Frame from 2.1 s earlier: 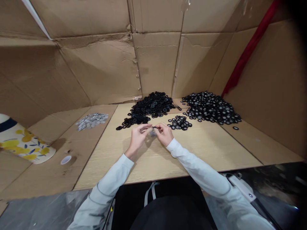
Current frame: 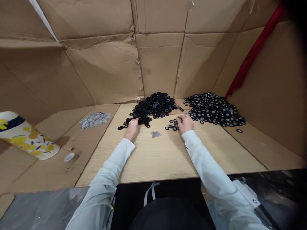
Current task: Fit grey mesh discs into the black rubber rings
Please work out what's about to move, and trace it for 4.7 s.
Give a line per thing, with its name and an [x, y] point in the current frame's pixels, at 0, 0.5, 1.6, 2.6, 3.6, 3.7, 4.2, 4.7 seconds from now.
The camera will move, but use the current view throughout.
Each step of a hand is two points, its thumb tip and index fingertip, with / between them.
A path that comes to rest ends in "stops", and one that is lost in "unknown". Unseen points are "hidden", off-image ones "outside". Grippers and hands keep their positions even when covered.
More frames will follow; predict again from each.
black rubber ring: hidden [134, 114] [154, 125] [153, 127] [155, 126] [155, 126] [155, 124] [157, 124]
grey mesh disc: [160, 135] [160, 134] [156, 125] [153, 126] [154, 125] [155, 126] [155, 124] [157, 124]
left hand: [137, 125]/[142, 121] [136, 122]/[142, 115] [155, 127]/[153, 123] [154, 124]/[152, 123] [159, 129]/[155, 121] [159, 130]/[155, 122] [156, 127]/[151, 122] [157, 127]/[155, 122]
right hand: [176, 119]/[175, 119] [160, 135]/[159, 134] [155, 127]/[156, 125] [153, 132]/[154, 128] [155, 125]/[156, 127] stops

